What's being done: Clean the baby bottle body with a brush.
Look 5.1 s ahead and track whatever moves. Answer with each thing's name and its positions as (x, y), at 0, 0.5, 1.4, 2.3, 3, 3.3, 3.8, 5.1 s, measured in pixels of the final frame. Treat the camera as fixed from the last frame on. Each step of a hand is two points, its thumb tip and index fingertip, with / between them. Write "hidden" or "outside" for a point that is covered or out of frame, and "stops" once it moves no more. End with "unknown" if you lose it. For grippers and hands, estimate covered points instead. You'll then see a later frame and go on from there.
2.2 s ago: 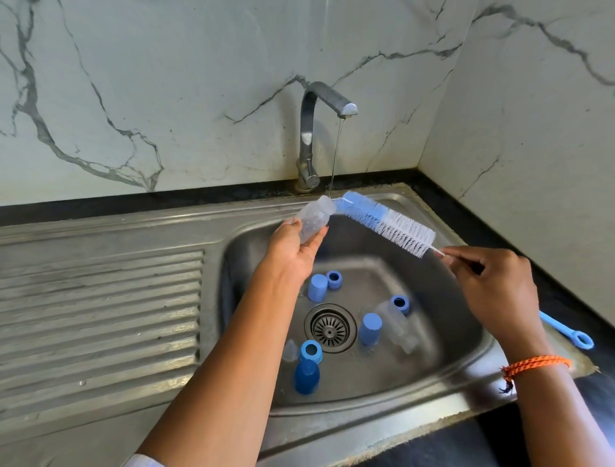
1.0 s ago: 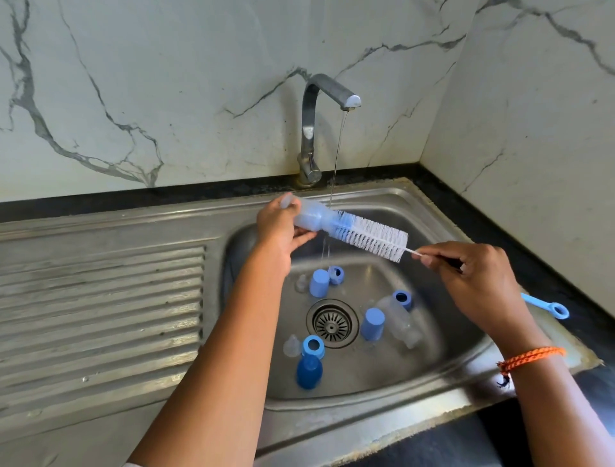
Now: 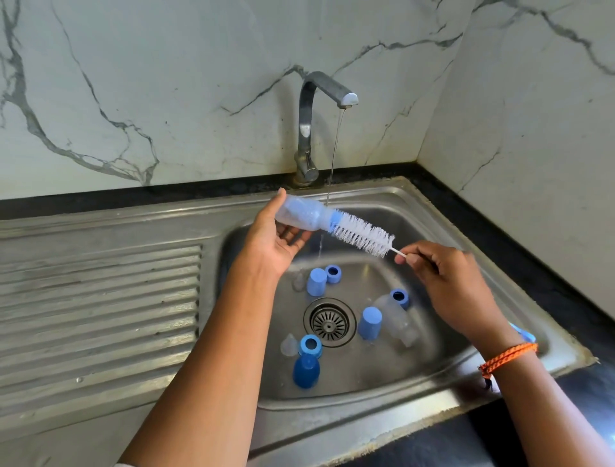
blue and white bottle brush: (365, 236) (362, 231) (363, 231) (368, 225) (361, 226) (349, 246) (362, 230) (366, 220)
clear baby bottle body: (304, 214) (298, 210) (303, 213) (302, 203) (298, 204) (300, 206) (298, 203) (269, 173)
left hand: (291, 191)/(292, 205) (287, 181)/(293, 196) (288, 181)/(295, 202) (299, 186)/(296, 196) (293, 182)/(297, 195) (289, 194)/(292, 162) (290, 189)/(288, 189) (296, 181)/(271, 156)
right hand: (411, 257)/(402, 265) (409, 250)/(399, 258) (410, 252)/(400, 248) (413, 246)/(404, 247) (407, 247)/(396, 253) (389, 267)/(381, 268) (404, 252)/(395, 251) (415, 253)/(403, 240)

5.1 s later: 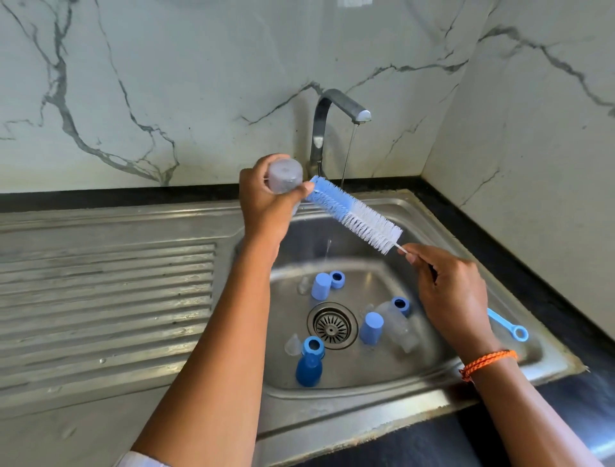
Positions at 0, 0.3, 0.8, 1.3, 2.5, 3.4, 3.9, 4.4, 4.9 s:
blue and white bottle brush: (373, 227) (359, 219) (230, 221) (207, 220) (327, 235) (408, 231) (416, 224) (425, 216) (410, 223)
clear baby bottle body: (285, 179) (268, 193) (60, 250) outside outside hidden hidden hidden hidden
clear baby bottle body: (397, 326) (397, 326) (397, 326) (397, 326) (397, 326) (397, 326) (400, 336) (378, 257) (329, 203)
left hand: (310, 188)/(288, 164) (294, 198)/(267, 176) (83, 247)/(50, 213) outside (288, 240)/(284, 223) (418, 328)/(384, 289) (424, 338)/(399, 301) (389, 226)/(379, 261) (331, 194)/(331, 203)
right hand: (419, 260)/(407, 247) (402, 250)/(392, 241) (272, 246)/(265, 248) (250, 250)/(242, 245) (368, 255)/(360, 252) (445, 249)/(440, 251) (453, 244)/(447, 246) (465, 242)/(457, 242) (447, 246)/(441, 250)

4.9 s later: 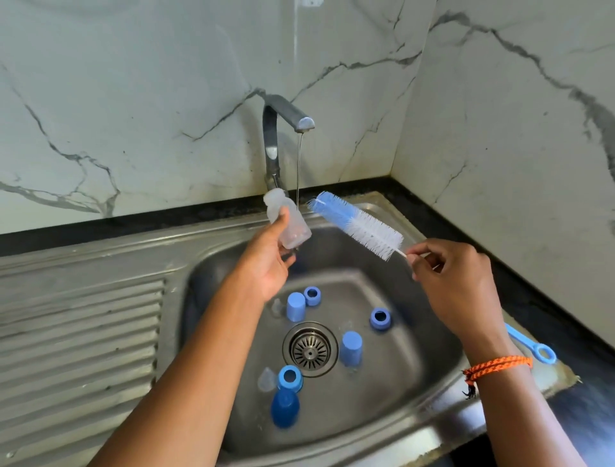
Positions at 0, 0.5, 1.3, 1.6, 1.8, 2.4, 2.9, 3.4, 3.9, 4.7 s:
blue and white bottle brush: (374, 235) (357, 230) (350, 233) (352, 238) (354, 239) (354, 238) (356, 237) (358, 236) (354, 238) (352, 250)
clear baby bottle body: (287, 220) (277, 219) (286, 219) (268, 215) (272, 216) (276, 222) (308, 230) (311, 235) (306, 236) (280, 224)
left hand: (288, 210)/(292, 218) (279, 209)/(287, 215) (286, 210)/(293, 217) (267, 205)/(277, 211) (269, 206)/(278, 213) (279, 209)/(283, 220) (310, 218)/(312, 229) (304, 223)/(308, 228) (292, 208)/(313, 223) (279, 213)/(278, 222)
right hand: (416, 257)/(409, 261) (395, 257)/(383, 248) (393, 266)/(374, 251) (393, 270)/(383, 266) (390, 271)/(392, 274) (391, 271)/(393, 271) (393, 269)/(393, 272) (397, 267)/(397, 272) (395, 270)/(394, 274) (395, 276)/(395, 281)

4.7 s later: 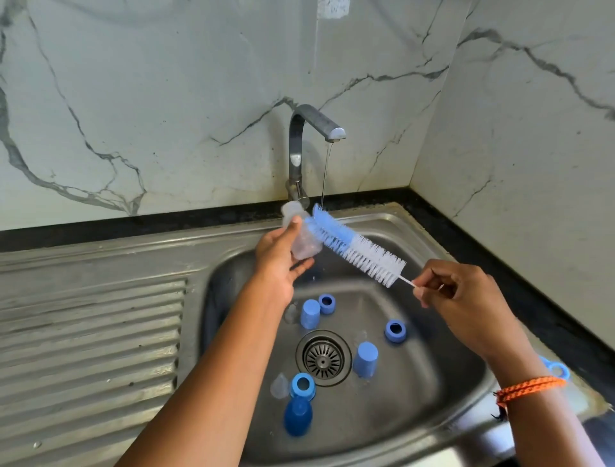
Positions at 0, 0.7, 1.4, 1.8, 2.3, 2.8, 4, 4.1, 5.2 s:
blue and white bottle brush: (375, 261) (377, 249) (373, 265) (368, 252) (374, 257) (381, 279) (387, 256) (387, 255) (379, 259)
clear baby bottle body: (302, 231) (315, 234) (287, 231) (295, 230) (301, 231) (273, 231) (322, 236) (334, 239) (298, 231)
left hand: (302, 220)/(299, 229) (327, 220)/(329, 232) (277, 219)/(294, 219) (305, 208)/(309, 221) (307, 227)/(303, 231) (262, 220)/(276, 226) (321, 224)/(330, 228) (330, 228)/(340, 234) (291, 225)/(301, 226)
right hand: (418, 290)/(419, 294) (416, 282)/(416, 288) (419, 292)/(422, 295) (412, 283)/(414, 286) (419, 288)/(421, 291) (431, 303)/(430, 303) (428, 289)/(429, 292) (426, 289)/(427, 292) (423, 288)/(425, 290)

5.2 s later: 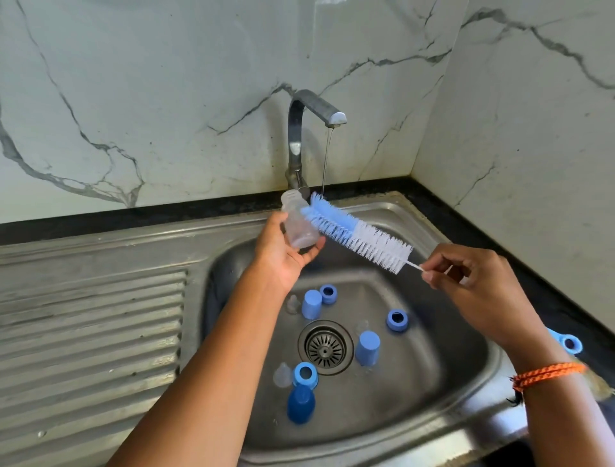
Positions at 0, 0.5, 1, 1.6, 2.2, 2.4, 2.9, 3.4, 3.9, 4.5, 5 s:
blue and white bottle brush: (381, 247) (391, 238) (375, 243) (366, 240) (360, 237) (362, 238) (358, 236) (359, 238) (363, 240) (360, 242) (360, 235)
clear baby bottle body: (299, 221) (294, 217) (292, 217) (307, 223) (307, 221) (298, 218) (283, 211) (305, 234) (309, 229) (288, 220) (313, 243)
left hand: (292, 214)/(302, 215) (312, 208)/(302, 215) (309, 218)/(285, 219) (320, 224)/(300, 219) (329, 230)/(306, 215) (319, 220)/(296, 213) (299, 207)/(280, 213) (301, 209)/(302, 226) (335, 242)/(304, 232) (306, 227)/(294, 216) (319, 228)/(315, 234)
right hand: (425, 276)/(428, 278) (433, 269)/(435, 272) (419, 269)/(407, 261) (407, 271)/(396, 267) (402, 269)/(396, 272) (404, 269)/(399, 272) (400, 267)/(394, 270) (400, 269)/(394, 269) (405, 272)/(400, 273) (403, 270)/(398, 272) (400, 267)/(393, 270)

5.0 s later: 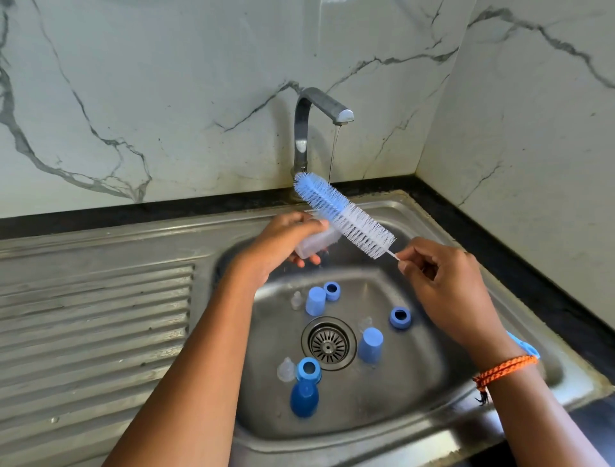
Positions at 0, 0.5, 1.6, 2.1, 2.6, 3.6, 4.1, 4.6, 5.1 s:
blue and white bottle brush: (365, 232) (364, 234) (371, 230) (375, 233) (375, 238) (360, 254) (395, 251) (400, 238) (390, 253)
clear baby bottle body: (318, 240) (314, 240) (300, 220) (296, 212) (278, 205) (290, 221) (249, 212) (308, 217) (293, 220)
left hand: (324, 224)/(320, 231) (317, 219)/(313, 227) (293, 191)/(306, 220) (300, 190)/(289, 211) (276, 187)/(268, 203) (291, 200)/(282, 209) (240, 192)/(237, 204) (296, 208)/(299, 221) (283, 207)/(285, 216)
right hand: (405, 263)/(398, 266) (405, 264)/(400, 267) (410, 262)/(404, 263) (415, 262)/(408, 263) (416, 266)/(411, 265) (405, 276)/(401, 276) (438, 272)/(436, 272) (444, 267)/(440, 267) (435, 275)/(430, 272)

